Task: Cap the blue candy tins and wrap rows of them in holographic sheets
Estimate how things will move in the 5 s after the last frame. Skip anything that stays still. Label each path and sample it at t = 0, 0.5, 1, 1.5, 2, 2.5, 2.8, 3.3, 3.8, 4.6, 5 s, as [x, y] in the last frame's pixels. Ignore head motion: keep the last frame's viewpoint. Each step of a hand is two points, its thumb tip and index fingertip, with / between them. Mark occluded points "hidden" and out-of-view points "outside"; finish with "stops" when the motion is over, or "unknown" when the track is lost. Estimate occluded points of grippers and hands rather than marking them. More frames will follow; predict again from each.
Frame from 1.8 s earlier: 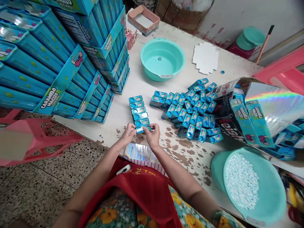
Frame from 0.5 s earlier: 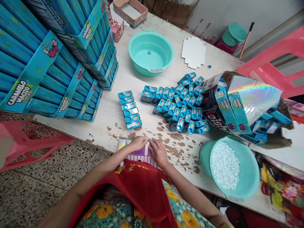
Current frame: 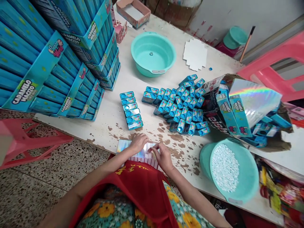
left hand: [149, 139]/[149, 142] [129, 123]/[129, 122] [127, 121]/[126, 120] [125, 126]/[122, 130] [151, 146]/[152, 147] [150, 143]/[150, 146] [151, 142]/[150, 146] [152, 139]/[153, 141] [124, 114]/[123, 112] [142, 145]/[140, 146] [139, 141]/[139, 144]
right hand: [153, 147]/[154, 150] [135, 119]/[135, 120] [136, 117]/[140, 115] [146, 124]/[147, 124] unknown

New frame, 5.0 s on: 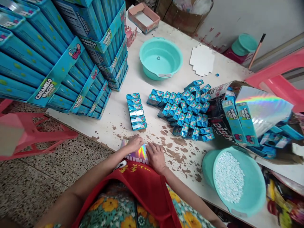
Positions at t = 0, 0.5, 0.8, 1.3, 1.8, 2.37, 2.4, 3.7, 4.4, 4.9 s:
left hand: [142, 142]/[142, 145] [145, 139]/[146, 143] [135, 124]/[136, 125] [130, 111]/[129, 110] [137, 143]/[136, 140] [138, 141]/[138, 144] [138, 141]/[138, 144] [138, 140]/[138, 143] [139, 130]/[139, 133] [126, 102]/[126, 101]
right hand: [147, 152]/[144, 146] [149, 144]/[149, 146] [140, 119]/[141, 121] [137, 106]/[140, 104] [149, 133]/[148, 134] [143, 151]/[141, 147] [143, 152]/[141, 148] [143, 151]/[143, 151] [144, 126]/[145, 127] [134, 100]/[135, 100]

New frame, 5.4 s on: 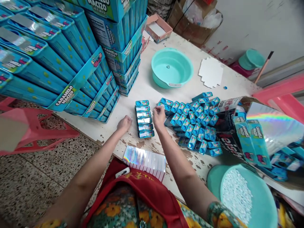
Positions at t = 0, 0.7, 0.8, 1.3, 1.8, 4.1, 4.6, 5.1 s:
display tray filled with blue candy tins: [144, 119] [144, 119] [144, 119] [144, 119] [144, 119] [143, 112] [142, 100] [141, 88]
left hand: [134, 122]/[133, 123] [143, 149]/[142, 151] [143, 148]/[142, 151] [143, 148]/[142, 150] [145, 139]/[145, 142] [141, 119]/[139, 114] [133, 103]/[127, 100] [142, 123]/[139, 118]
right hand: [155, 111]/[156, 109] [147, 156]/[145, 149] [146, 157]/[144, 149] [148, 156]/[148, 159] [150, 136]/[150, 139] unknown

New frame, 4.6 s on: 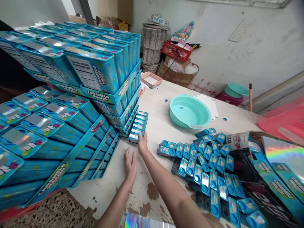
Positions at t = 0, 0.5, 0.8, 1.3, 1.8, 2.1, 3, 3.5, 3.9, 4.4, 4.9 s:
display tray filled with blue candy tins: [143, 145] [141, 132] [140, 125] stops
blue display tray with white inside: hidden hidden hidden outside [162, 195] [162, 197] [162, 197] [162, 197] [162, 197] [164, 210] [168, 201]
bunch of blue candy tins: hidden hidden hidden hidden [174, 151] [172, 151] [166, 163] [164, 161] [166, 164] [169, 163] [172, 185]
left hand: [134, 152]/[128, 147] [145, 178]/[142, 169] [154, 184]/[150, 174] [165, 189]/[159, 174] [169, 157]/[173, 142] [166, 158]/[166, 148] [164, 172]/[160, 161] [165, 147]/[167, 140] [158, 160]/[166, 150] [165, 173]/[174, 155] [166, 191]/[161, 158]

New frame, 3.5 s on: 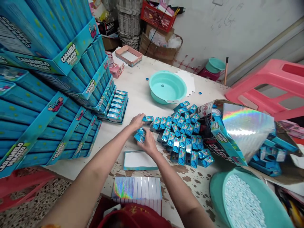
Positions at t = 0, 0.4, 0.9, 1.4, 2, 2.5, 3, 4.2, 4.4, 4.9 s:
blue display tray with white inside: [140, 161] [140, 161] [141, 168] [143, 161] [145, 153] stops
blue display tray with white inside: hidden hidden hidden hidden hidden hidden [231, 141] [231, 141] [232, 146] [154, 154]
bunch of blue candy tins: [141, 134] [141, 135] [144, 134] [142, 149] [140, 139] stops
bunch of blue candy tins: hidden hidden hidden [171, 139] [171, 139] [173, 139] [167, 151] [153, 162] [151, 166] [151, 166]
left hand: [143, 122]/[145, 116] [135, 134]/[143, 124] [142, 143]/[149, 127] [140, 154]/[136, 131] [158, 148]/[160, 132] [177, 150]/[173, 131] [168, 160]/[164, 137] [149, 156]/[146, 141] [148, 156]/[144, 140] [145, 145]/[139, 135]
right hand: [139, 140]/[142, 128] [138, 146]/[150, 129] [144, 156]/[146, 145] [149, 153]/[148, 153] [166, 165]/[168, 161] [179, 160]/[185, 157] [160, 168]/[159, 162] [228, 149]/[214, 144] [224, 145]/[220, 145] [161, 155]/[158, 152]

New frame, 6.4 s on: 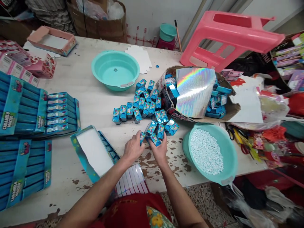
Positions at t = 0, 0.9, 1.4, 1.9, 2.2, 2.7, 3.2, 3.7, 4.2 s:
blue display tray with white inside: [94, 154] [94, 154] [94, 154] [94, 154] [97, 166] [99, 163] [96, 167] [94, 161] [92, 153]
bunch of blue candy tins: [152, 136] [148, 134] [143, 141] [135, 141] [89, 162] [91, 153] [92, 154] [87, 152] [96, 156]
left hand: [141, 142]/[140, 130] [139, 143]/[135, 128] [143, 143]/[137, 130] [143, 152]/[134, 131] [82, 175]/[78, 142] [82, 161]/[82, 137] [78, 145]/[75, 132] [93, 162]/[78, 144] [95, 169]/[94, 155]
right hand: [151, 139]/[166, 132] [159, 135]/[162, 131] [148, 147]/[148, 147] [147, 161]/[148, 157] [114, 169]/[115, 156] [115, 164]/[110, 162] [103, 172]/[104, 149] [104, 170]/[103, 150] [110, 165]/[103, 150]

